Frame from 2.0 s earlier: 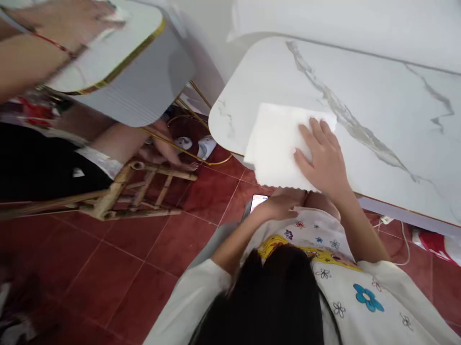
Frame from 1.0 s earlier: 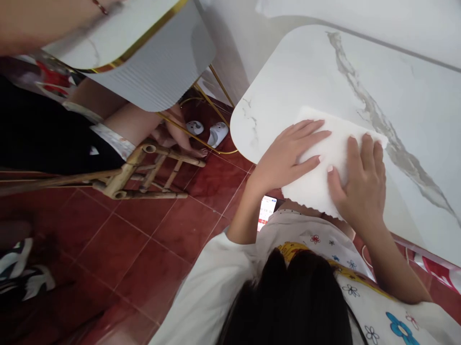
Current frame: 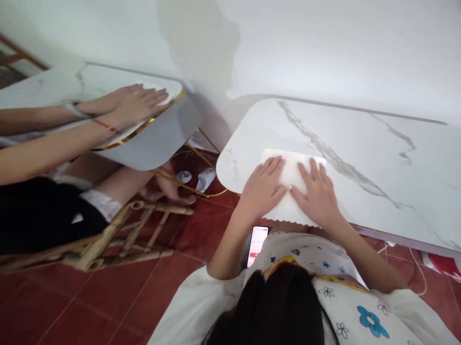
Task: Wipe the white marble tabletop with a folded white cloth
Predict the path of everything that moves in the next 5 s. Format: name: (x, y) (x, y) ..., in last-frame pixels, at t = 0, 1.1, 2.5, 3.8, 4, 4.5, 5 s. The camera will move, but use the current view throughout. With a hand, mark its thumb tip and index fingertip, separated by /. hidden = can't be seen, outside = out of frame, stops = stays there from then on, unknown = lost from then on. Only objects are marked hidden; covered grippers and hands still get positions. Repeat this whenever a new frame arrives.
folded white cloth: (290, 187) (266, 146) (278, 110) (294, 173) (301, 185) (310, 171) (314, 142)
left hand: (286, 184)/(287, 161) (265, 141)/(268, 129) (273, 106)/(275, 96) (294, 166)/(294, 146) (301, 181)/(301, 159) (309, 170)/(311, 151) (312, 138)/(315, 125)
right hand: (291, 186)/(298, 164) (268, 145)/(269, 133) (279, 105)/(278, 99) (300, 168)/(296, 150) (306, 184)/(303, 164) (314, 171)/(312, 153) (319, 139)/(318, 126)

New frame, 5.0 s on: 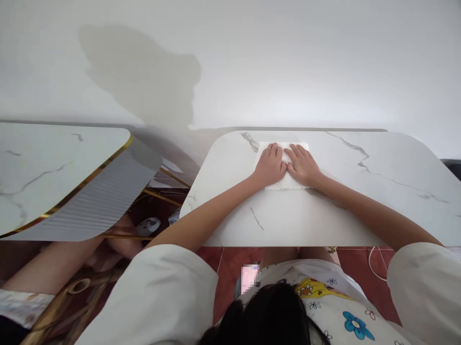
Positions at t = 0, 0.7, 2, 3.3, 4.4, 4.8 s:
folded white cloth: (285, 166) (285, 142) (312, 182) (324, 187) (321, 141) (322, 144)
left hand: (281, 162)/(282, 149) (283, 140)/(282, 130) (313, 180)/(309, 164) (329, 187)/(326, 174) (326, 141)/(325, 135) (327, 145)/(326, 138)
right hand: (288, 163)/(284, 151) (286, 140)/(284, 131) (319, 181)/(316, 167) (334, 185)/(327, 171) (330, 138)/(325, 131) (330, 141)/(325, 134)

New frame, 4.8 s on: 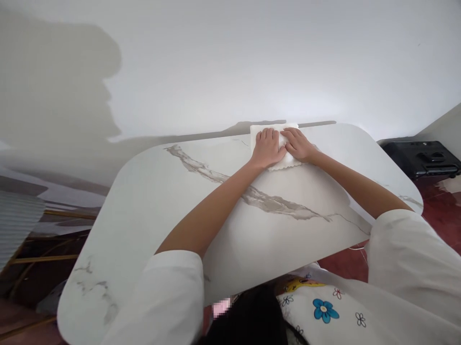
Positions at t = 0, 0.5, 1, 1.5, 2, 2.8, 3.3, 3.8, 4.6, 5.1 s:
folded white cloth: (277, 146) (295, 169) (308, 191) (329, 214) (329, 204) (319, 161) (311, 142) (310, 140) (336, 173) (346, 189)
left hand: (282, 147)/(280, 138) (302, 169)/(297, 155) (318, 191)/(308, 171) (342, 217)/(330, 193) (345, 209)/(334, 189) (328, 164)/(323, 153) (319, 145)/(316, 137) (318, 143)/(315, 134) (346, 176)/(339, 166) (356, 194)/(351, 182)
right hand: (285, 142)/(279, 134) (305, 166)/(296, 154) (321, 188)/(311, 171) (344, 212)/(332, 193) (347, 198)/(332, 186) (332, 158)/(321, 149) (324, 140)/(315, 133) (323, 138)/(315, 130) (349, 169)/(338, 158) (362, 187)/(349, 173)

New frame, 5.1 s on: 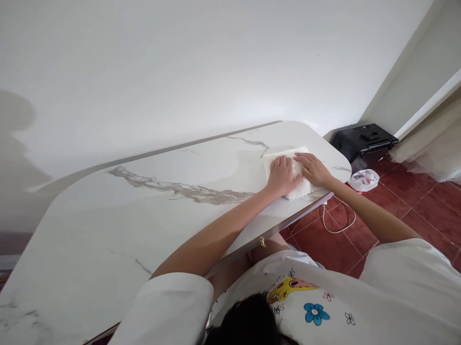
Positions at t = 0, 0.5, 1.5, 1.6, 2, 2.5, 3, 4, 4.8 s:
folded white cloth: (291, 172) (300, 182) (286, 151) (286, 149) (284, 140) (283, 132) (283, 130) (310, 150) (328, 170)
left hand: (299, 174)/(293, 165) (311, 184)/(302, 173) (297, 151)/(291, 144) (295, 148)/(291, 141) (293, 139)/(289, 133) (293, 131)/(288, 123) (292, 130)/(287, 123) (320, 151)/(314, 143) (339, 173)/(332, 163)
right hand: (303, 167)/(292, 159) (314, 176)/(301, 168) (298, 146)/(289, 140) (297, 144)/(288, 138) (295, 135)/(287, 129) (291, 126)/(286, 121) (292, 124)/(286, 120) (322, 145)/(313, 139) (342, 167)/(331, 158)

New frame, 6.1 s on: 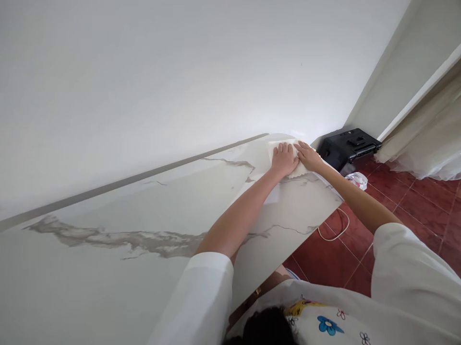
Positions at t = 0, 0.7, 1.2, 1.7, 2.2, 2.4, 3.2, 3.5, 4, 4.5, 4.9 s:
folded white cloth: (290, 158) (267, 144) (268, 155) (279, 170) (295, 194) (299, 207) (275, 186) (262, 172) (249, 154) (248, 152) (258, 176)
left hand: (296, 157)/(291, 146) (274, 143)/(270, 136) (277, 153)/(269, 144) (288, 171)/(278, 160) (304, 197)/(291, 180) (309, 210)/(296, 190) (285, 188)/(273, 173) (272, 172)/(262, 159) (256, 154)/(251, 145) (253, 153)/(249, 145) (263, 179)/(255, 163)
right hand: (297, 152)/(292, 146) (274, 136)/(270, 133) (277, 146)/(272, 142) (289, 163)/(281, 156) (304, 187)/(295, 177) (309, 199)/(299, 187) (283, 178)/(275, 169) (268, 163)/(262, 157) (256, 146)/(252, 142) (255, 146)/(251, 142) (265, 170)/(261, 162)

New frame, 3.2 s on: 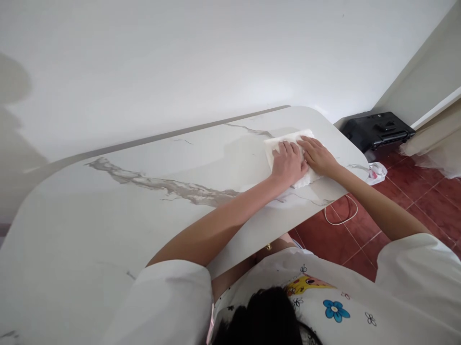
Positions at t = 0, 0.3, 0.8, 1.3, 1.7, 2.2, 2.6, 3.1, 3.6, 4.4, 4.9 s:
folded white cloth: (293, 158) (281, 143) (270, 124) (268, 123) (278, 147) (287, 176) (291, 200) (275, 181) (254, 145) (244, 129) (254, 161)
left hand: (304, 161)/(293, 145) (292, 144)/(283, 130) (277, 124)/(273, 115) (274, 123)/(270, 114) (282, 150)/(276, 133) (291, 180)/(283, 159) (295, 204)/(286, 178) (282, 186)/(272, 163) (260, 147)/(251, 133) (248, 130)/(242, 118) (257, 163)/(250, 146)
right hand: (303, 150)/(295, 142) (289, 134)/(283, 128) (277, 116)/(273, 112) (276, 117)/(272, 112) (285, 141)/(281, 133) (295, 169)/(290, 157) (300, 190)/(293, 176) (285, 173)/(277, 162) (261, 138)/(255, 131) (251, 123)/(247, 116) (261, 153)/(256, 142)

